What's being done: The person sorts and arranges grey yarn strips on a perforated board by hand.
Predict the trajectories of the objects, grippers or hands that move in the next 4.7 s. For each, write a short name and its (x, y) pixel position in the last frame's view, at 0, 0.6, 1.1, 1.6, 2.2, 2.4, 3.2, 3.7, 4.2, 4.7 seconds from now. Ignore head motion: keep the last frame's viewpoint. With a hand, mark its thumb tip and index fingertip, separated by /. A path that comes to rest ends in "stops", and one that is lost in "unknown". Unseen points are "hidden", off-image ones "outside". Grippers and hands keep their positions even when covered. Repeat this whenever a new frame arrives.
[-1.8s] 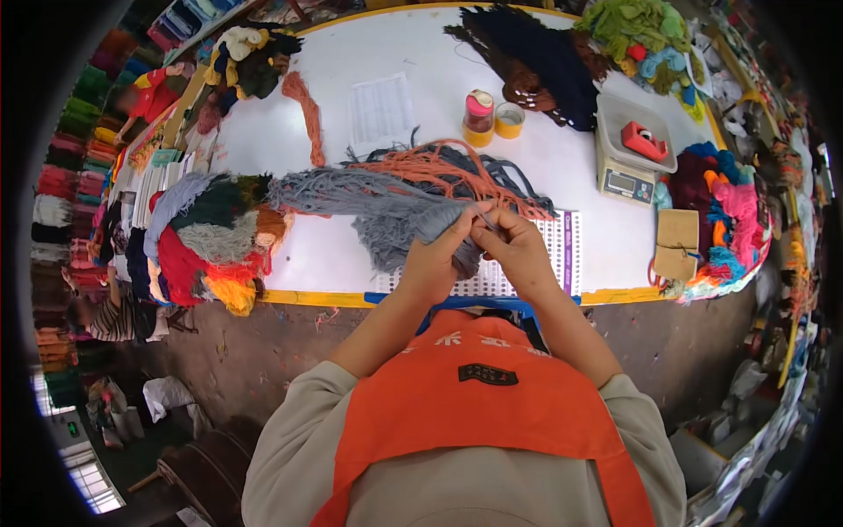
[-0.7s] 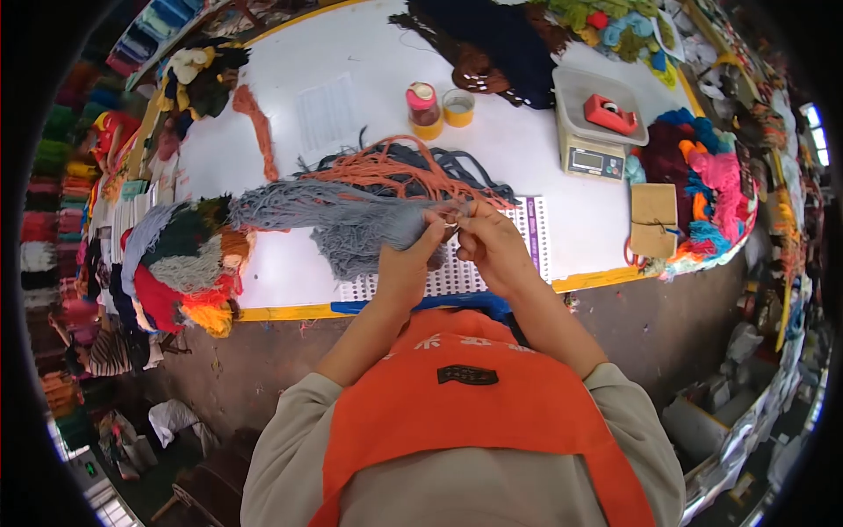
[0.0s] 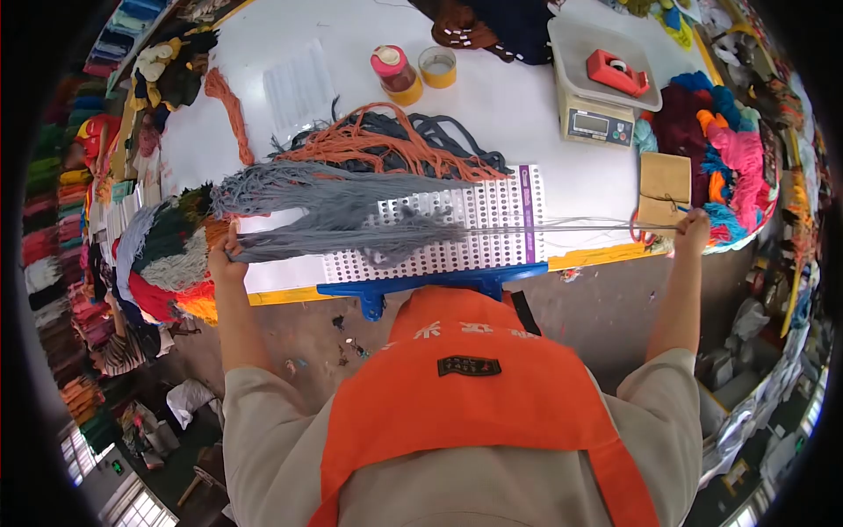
grey yarn skein: (323, 237) (369, 209) (405, 206) (413, 194) (416, 196) (410, 201) (367, 197) (305, 254) (286, 289) (282, 292)
thin bunch of grey yarn strands: (580, 227) (592, 209) (579, 208) (581, 203) (576, 201) (568, 197) (442, 173) hidden hidden hidden
left hand: (223, 234)/(225, 231) (422, 193)/(427, 195) (486, 187)/(484, 192) (475, 177)/(477, 184) (505, 189)/(507, 193) (480, 189)/(474, 190) (393, 177)/(419, 168) (352, 241)/(373, 220) (324, 273)/(344, 255) (300, 270)/(333, 251)
right hand: (694, 208)/(696, 216) (537, 180)/(535, 180) (503, 179)/(503, 174) (505, 178)/(503, 164) (505, 182)/(502, 163) (503, 178)/(502, 165) (463, 189)/(468, 174) (381, 243)/(379, 240) (356, 274)/(353, 269) (358, 271)/(356, 267)

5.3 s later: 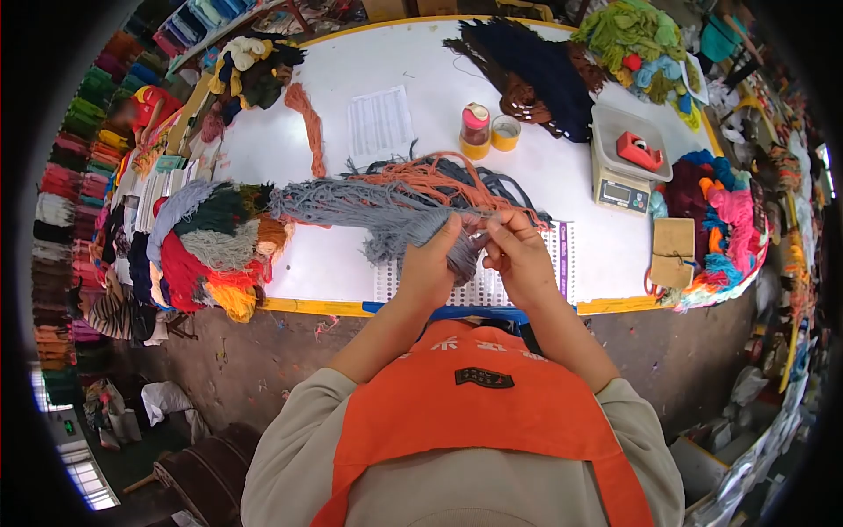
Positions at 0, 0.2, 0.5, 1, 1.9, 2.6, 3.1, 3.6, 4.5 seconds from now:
grey yarn skein: (419, 237) (419, 235) (423, 234) (450, 226) (379, 243) (470, 237) (485, 223) (479, 233) (474, 201)
thin bunch of grey yarn strands: hidden hidden hidden hidden (630, 301) (611, 260) (613, 257) (609, 260) (520, 210)
left hand: (454, 217)/(474, 212) (457, 218)/(478, 211) (472, 221)/(483, 213) (487, 221)/(495, 213) (310, 205)/(312, 206) (542, 236)/(537, 241) (540, 226)/(540, 230) (545, 242)/(539, 244) (495, 189)/(510, 188)
right hand: (493, 222)/(489, 226) (491, 221)/(488, 226) (484, 223)/(480, 221) (496, 222)/(491, 219) (697, 280)/(697, 278) (557, 230)/(557, 228) (557, 231)/(557, 218) (557, 233)/(556, 219) (541, 222)/(545, 214)

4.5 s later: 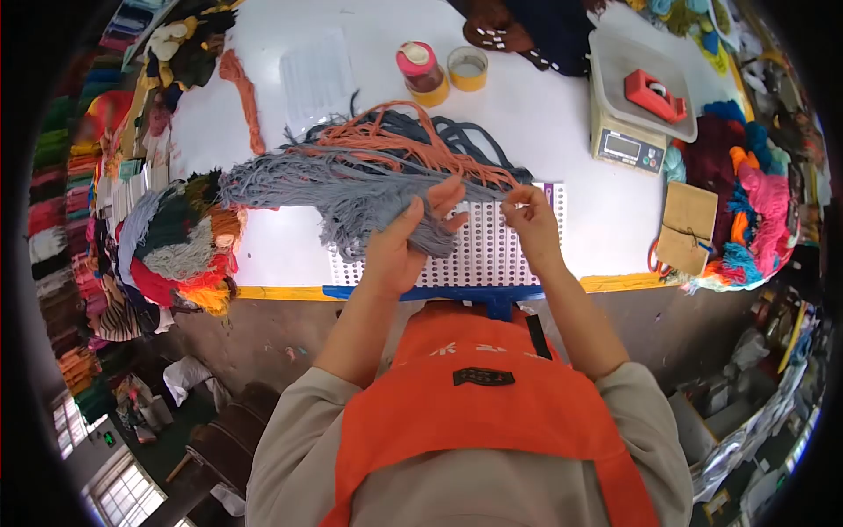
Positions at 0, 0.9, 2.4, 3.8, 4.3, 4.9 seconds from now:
grey yarn skein: (386, 217) (292, 311) (303, 337) (336, 238) (432, 209) (451, 200)
thin bunch of grey yarn strands: hidden hidden hidden (616, 261) (629, 239) (636, 233)
left hand: (415, 198)/(444, 184) (333, 300)/(366, 287) (348, 333)/(376, 318) (378, 209)/(387, 200) (533, 201)/(526, 207) (519, 187)/(521, 192)
right hand: (505, 209)/(513, 196) (378, 299)/(376, 291) (380, 331)/(377, 319) (639, 220)/(634, 217) (550, 199)/(550, 197) (552, 198)/(553, 201)

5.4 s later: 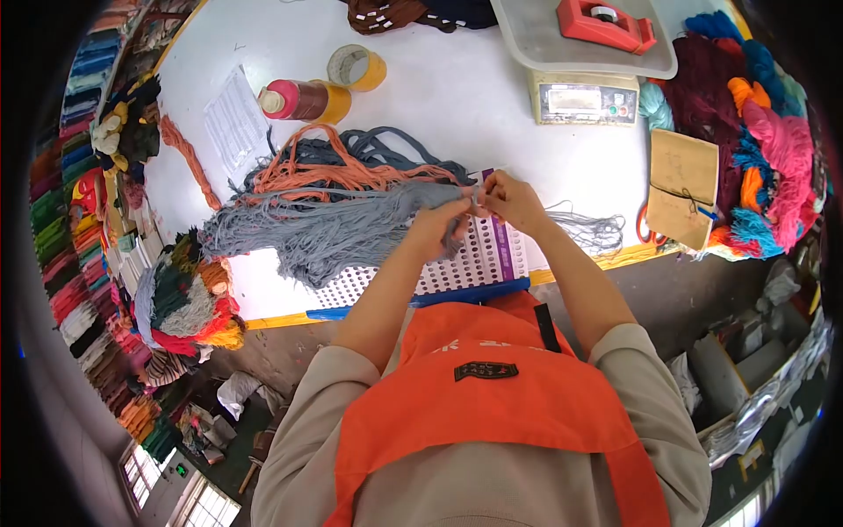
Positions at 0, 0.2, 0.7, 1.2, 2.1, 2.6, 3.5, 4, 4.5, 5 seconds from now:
grey yarn skein: (366, 233) (367, 232) (313, 241) (286, 328) (276, 397) (265, 433) (388, 396) (557, 393) (601, 235) (563, 205)
thin bunch of grey yarn strands: (586, 231) (582, 231) (381, 208) (281, 307) hidden hidden hidden hidden hidden hidden
left hand: (467, 199)/(476, 203) (479, 213)/(474, 212) (240, 221)/(247, 221) (240, 361)/(251, 343) (233, 462)/(276, 466) outside (423, 483)/(421, 466) outside (463, 372)/(456, 341) (378, 289)/(368, 261)
right hand: (484, 198)/(488, 195) (483, 207)/(487, 198) (477, 208)/(489, 203) (404, 261)/(409, 248) (248, 446)/(237, 441) (279, 422)/(268, 409) outside/(405, 510) (568, 471)/(609, 454) (633, 259)/(662, 226) (427, 281)/(413, 266)

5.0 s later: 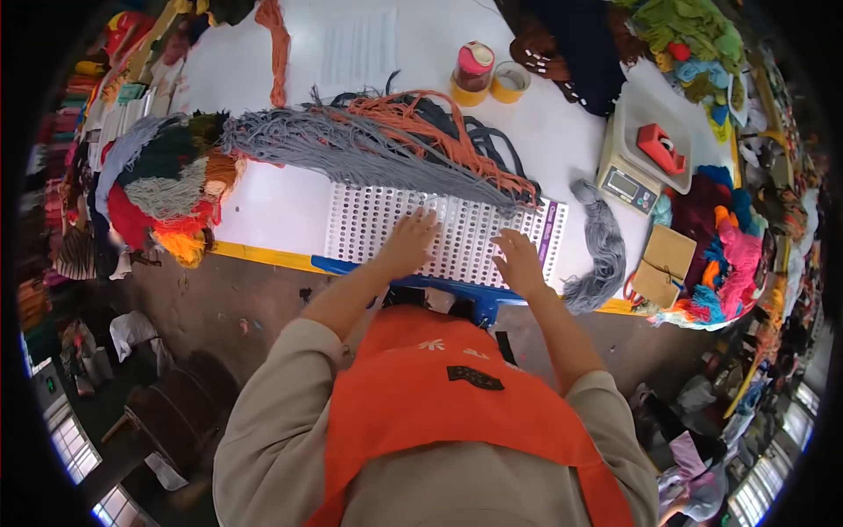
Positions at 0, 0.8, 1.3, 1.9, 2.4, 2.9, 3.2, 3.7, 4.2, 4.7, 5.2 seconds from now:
pale lavender-blue yarn skein: (125, 149) (125, 149) (125, 149) (133, 149) (87, 209) (225, 226) (254, 229) (261, 229) (228, 237) (188, 268) (163, 243)
left hand: (431, 256)/(438, 225) (320, 279)/(322, 265) (168, 269)/(158, 261) (102, 191)/(102, 198) (77, 215)/(74, 204) (212, 234)/(221, 204) (216, 228)/(213, 202) (214, 244)/(206, 220) (179, 264)/(197, 225) (136, 314)/(144, 289) (95, 282)/(120, 261)
right hand: (498, 260)/(497, 241) (483, 158)/(493, 140) (466, 280)/(466, 274) (361, 320)/(368, 313) (192, 250)/(187, 236) (188, 235)/(183, 192) (245, 236)/(240, 197) (273, 253)/(263, 225) (220, 261)/(197, 224) (152, 289)/(138, 257) (165, 227)/(167, 191)

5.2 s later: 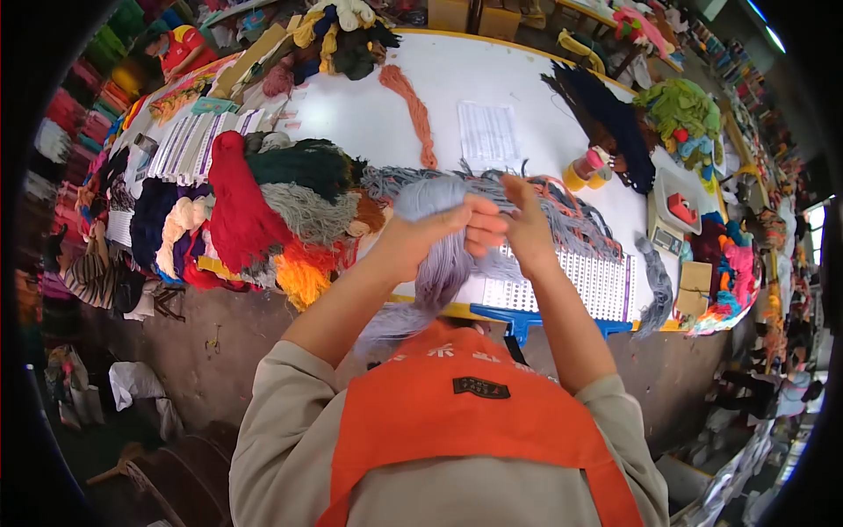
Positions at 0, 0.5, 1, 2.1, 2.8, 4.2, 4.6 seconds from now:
pale lavender-blue yarn skein: (435, 237) (428, 242) (425, 242) (486, 201) (425, 198) (471, 202) (457, 206)
left hand: (463, 219)/(492, 214) (462, 221)/(490, 213) (466, 224)/(489, 217) (512, 198)/(512, 196) (405, 184)/(411, 183) (497, 231)/(500, 236) (461, 230)/(457, 236)
right hand: (494, 213)/(503, 183) (480, 239)/(479, 236) (488, 237)/(484, 236) (532, 207)/(530, 206) (641, 272)/(638, 270) (506, 239)/(507, 237) (501, 246)/(506, 239)

